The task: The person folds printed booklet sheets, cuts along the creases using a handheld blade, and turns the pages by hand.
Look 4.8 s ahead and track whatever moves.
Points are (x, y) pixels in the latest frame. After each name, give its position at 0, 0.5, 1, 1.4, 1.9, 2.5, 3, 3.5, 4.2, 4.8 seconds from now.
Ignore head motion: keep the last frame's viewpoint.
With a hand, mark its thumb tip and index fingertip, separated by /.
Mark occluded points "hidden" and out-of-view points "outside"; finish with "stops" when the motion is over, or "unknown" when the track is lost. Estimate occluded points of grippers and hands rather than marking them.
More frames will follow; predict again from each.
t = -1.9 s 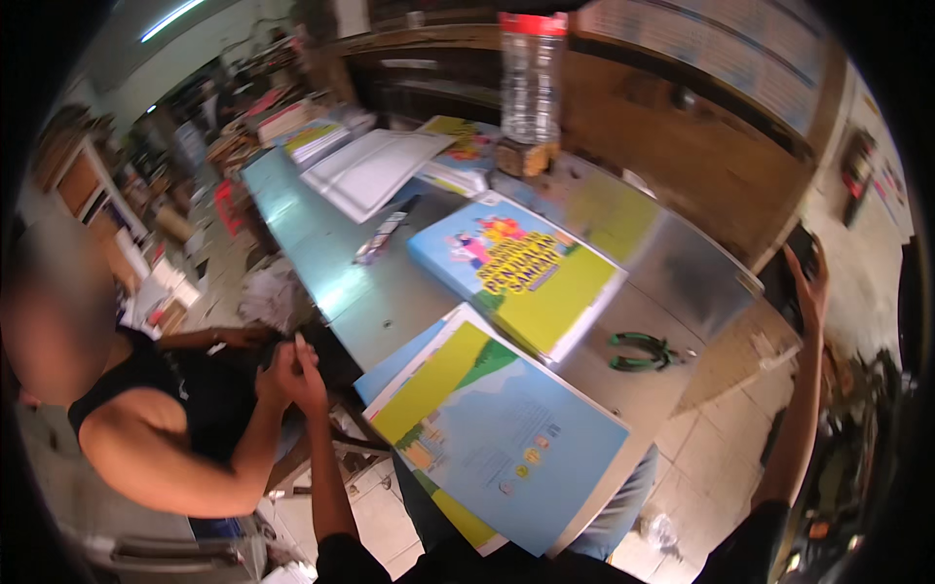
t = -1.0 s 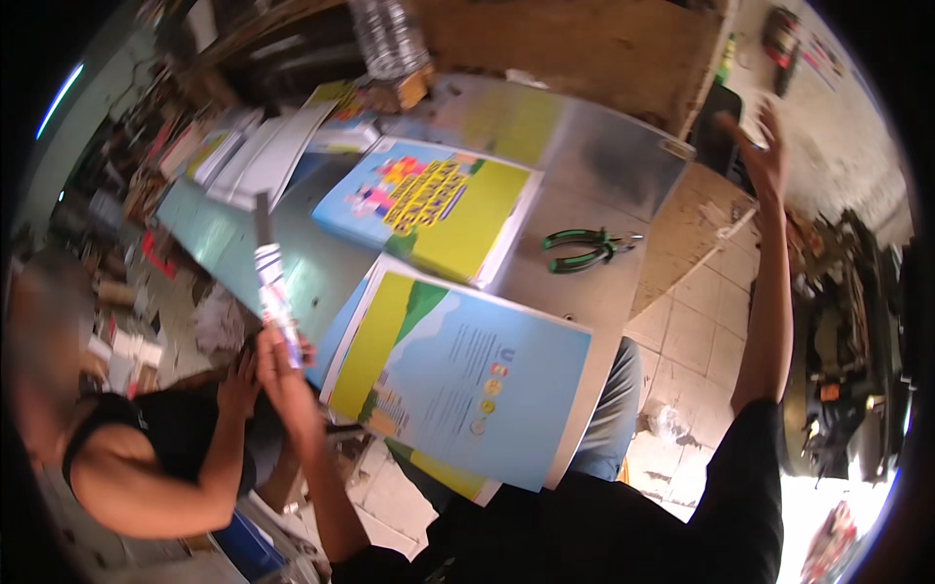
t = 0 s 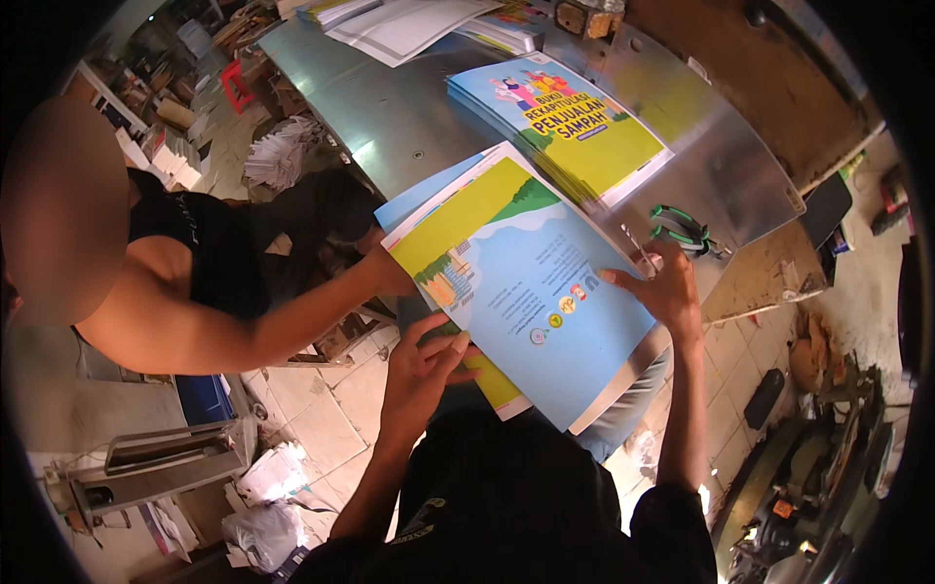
steel blade with paper-wrapped handle: (641, 251) (635, 239) (624, 261) (622, 258) (737, 250) (574, 303) (611, 252) (634, 283) (518, 206) (515, 203)
blue and green booklet: (526, 285) (556, 279) (572, 289) (562, 296) (545, 270) (452, 347) (446, 339) (517, 299) (565, 276) (559, 274)
left hand: (461, 333)/(450, 319) (542, 347)/(511, 305) (573, 361)/(517, 295) (571, 346)/(515, 287) (418, 333)/(402, 297) (267, 359)/(234, 334) (309, 359)/(286, 342) (367, 277)/(380, 256) (428, 262)/(469, 249) (456, 286)/(483, 237)
right hand: (612, 271)/(644, 252) (614, 297)/(628, 273) (609, 310)/(633, 280) (606, 301)/(626, 271) (662, 340)/(678, 323) (531, 297)/(544, 276) (585, 287)/(617, 256) (576, 308)/(606, 279) (450, 360)/(532, 222) (439, 336)/(525, 211)

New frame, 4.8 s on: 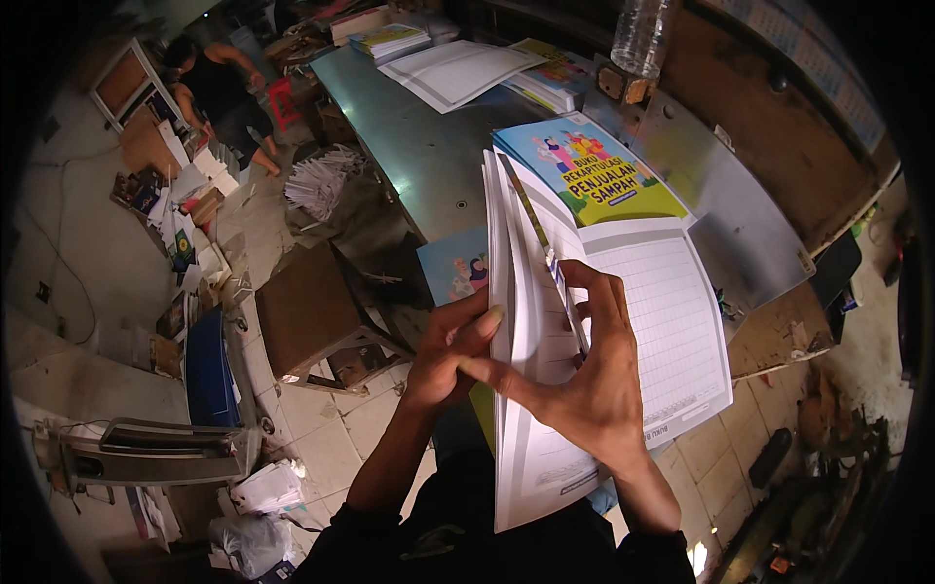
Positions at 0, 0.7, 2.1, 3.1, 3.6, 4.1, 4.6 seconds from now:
steel blade with paper-wrapped handle: (552, 263) (746, 369) (793, 289) (650, 387) (627, 431) (600, 422) (593, 425)
blue and green booklet: (584, 328) (570, 325) (657, 302) (537, 339) (565, 348) stops
left hand: (491, 332)/(519, 289) (417, 282)/(405, 252) (542, 396)/(531, 327) (510, 415)/(491, 387) (549, 499)/(570, 474) (568, 424)/(584, 358) (567, 433)/(582, 359)
right hand: (474, 375)/(559, 271) (740, 344)/(740, 349) (761, 314)/(733, 312) (642, 399)/(643, 371) (610, 430)/(615, 422) (600, 425)/(602, 400) (593, 430)/(594, 401)

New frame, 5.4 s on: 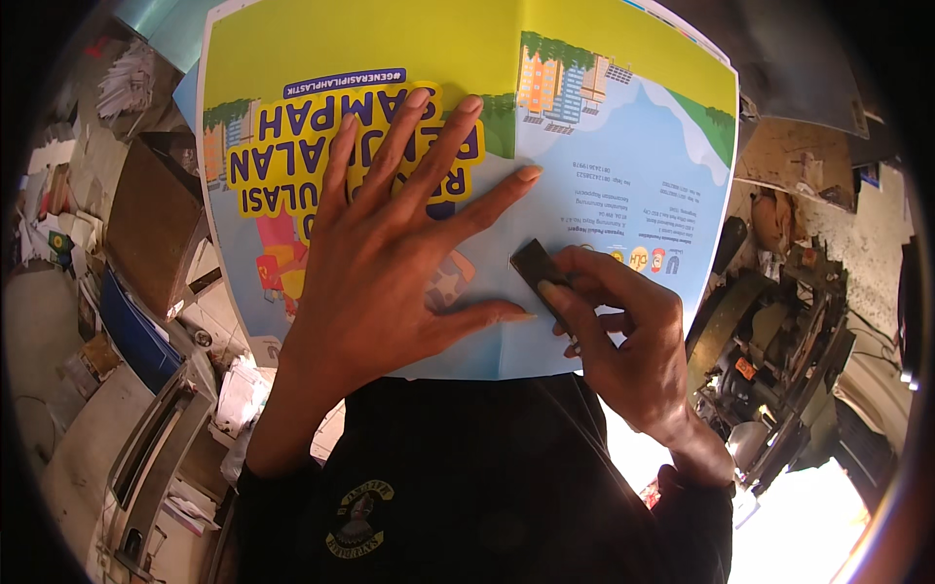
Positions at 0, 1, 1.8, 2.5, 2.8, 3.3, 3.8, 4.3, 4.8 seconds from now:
steel blade with paper-wrapped handle: (552, 288) (547, 292) (553, 271) (544, 277) (549, 285) (639, 251) (596, 232) (605, 234) (597, 231)
blue and green booklet: (500, 175) (500, 175) (500, 175) (500, 175) (500, 175) (500, 175) (500, 175) (516, 162) (512, 176)
right hand: (553, 296)/(554, 266) (544, 275)/(542, 267) (553, 265)/(559, 243) (539, 256)/(543, 248) (544, 252)/(536, 255) (637, 212)/(626, 206) (597, 209)/(594, 200) (593, 211)/(600, 205) (586, 210)/(594, 208)

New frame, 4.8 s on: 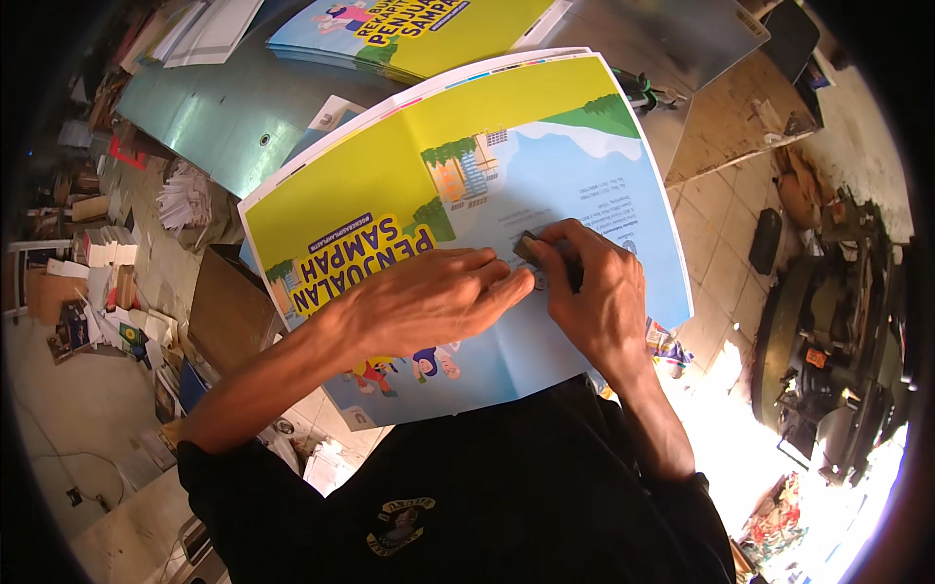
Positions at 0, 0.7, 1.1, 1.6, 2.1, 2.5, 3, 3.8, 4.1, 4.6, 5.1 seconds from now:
steel blade with paper-wrapped handle: (558, 263) (549, 268) (553, 265) (555, 267) (545, 271) (534, 282) (573, 303) (596, 270) (654, 255) (729, 235) (615, 170)
blue and green booklet: (467, 241) (466, 257) (475, 253) (468, 261) (469, 261) (469, 252) (461, 246) (459, 238) (465, 239) (488, 234) (449, 153)
left hand: (478, 302)/(495, 290) (490, 350)/(495, 344) (469, 337)/(476, 329) (486, 341)/(499, 328) (476, 331)/(488, 333) (472, 358)/(475, 339) (271, 340)/(306, 304) (295, 292)/(279, 272) (306, 253)/(223, 227) (437, 164)/(433, 101) unknown
right hand: (542, 249)/(551, 246) (532, 256)/(541, 250) (535, 251)/(545, 245) (533, 251)/(542, 248) (525, 260)/(536, 252) (518, 264)/(531, 260) (462, 313)/(523, 246) (533, 287)/(572, 253) (668, 213)/(692, 215) (681, 231)/(681, 220) (532, 168)/(539, 162)

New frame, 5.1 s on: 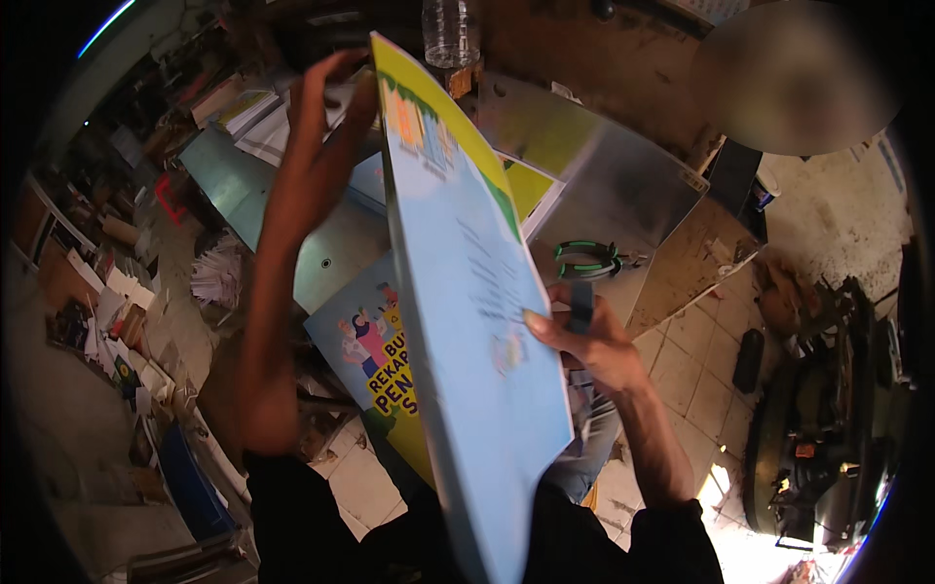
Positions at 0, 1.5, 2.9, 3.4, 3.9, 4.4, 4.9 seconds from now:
steel blade with paper-wrapped handle: (580, 324) hidden (565, 319) (644, 311) (709, 306) (599, 292) (614, 317)
blue and green booklet: (467, 307) (456, 189) stops
blue and green booklet: (387, 365) (387, 365) (413, 368) (538, 345) (581, 316) (533, 364) (493, 383)
left hand: (382, 111)/(373, 81) (544, 287)/(577, 262) (339, 396)/(328, 384) (496, 392)/(474, 318) (497, 360)/(431, 276) (490, 388)/(471, 290) (468, 369)/(443, 304)
right hand: (524, 324)/(531, 319) (666, 419)/(668, 416) (522, 342)/(515, 331) (607, 314)/(606, 315) (669, 304)/(659, 293) (520, 318)/(524, 291) (556, 346)/(562, 319)

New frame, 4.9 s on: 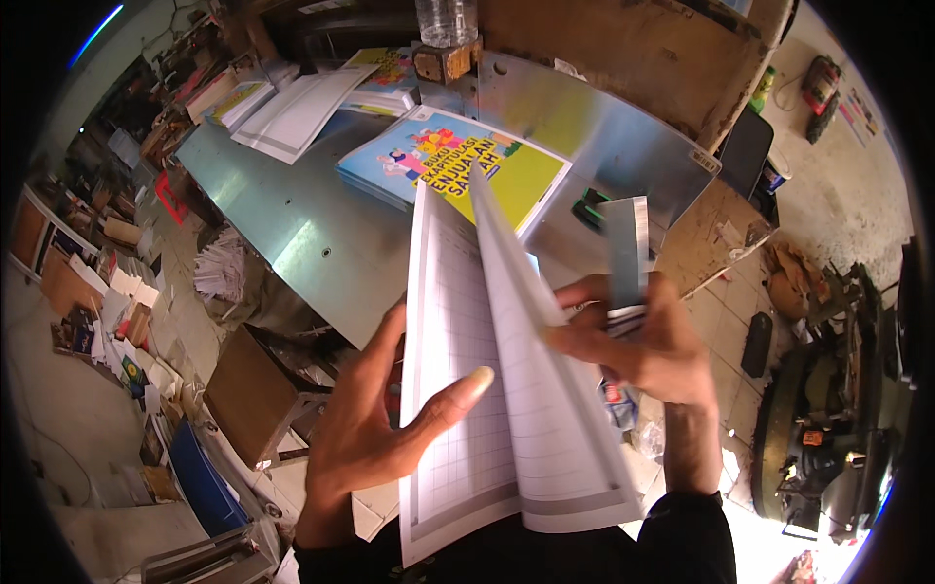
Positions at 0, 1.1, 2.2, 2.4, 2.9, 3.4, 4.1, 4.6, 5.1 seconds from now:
steel blade with paper-wrapped handle: (625, 307) (682, 344) (679, 356) (681, 363) (616, 345) (533, 346) (535, 355) stops
blue and green booklet: (497, 380) (484, 367) (466, 383) (487, 389) (497, 391) stops
left hand: (469, 367)/(442, 297) (629, 470)/(591, 352) (203, 456)/(188, 419) (464, 422)/(469, 375) (496, 419)/(514, 373) (501, 423)/(513, 381) (474, 375)/(478, 328) (471, 375)/(488, 324) (459, 362)/(486, 326)
right hand: (564, 339)/(570, 309) (625, 359)/(642, 335) (635, 349)/(650, 336) (638, 355)/(653, 344) (612, 357)/(620, 335) (536, 350)/(519, 333) (519, 351)/(514, 340) stops

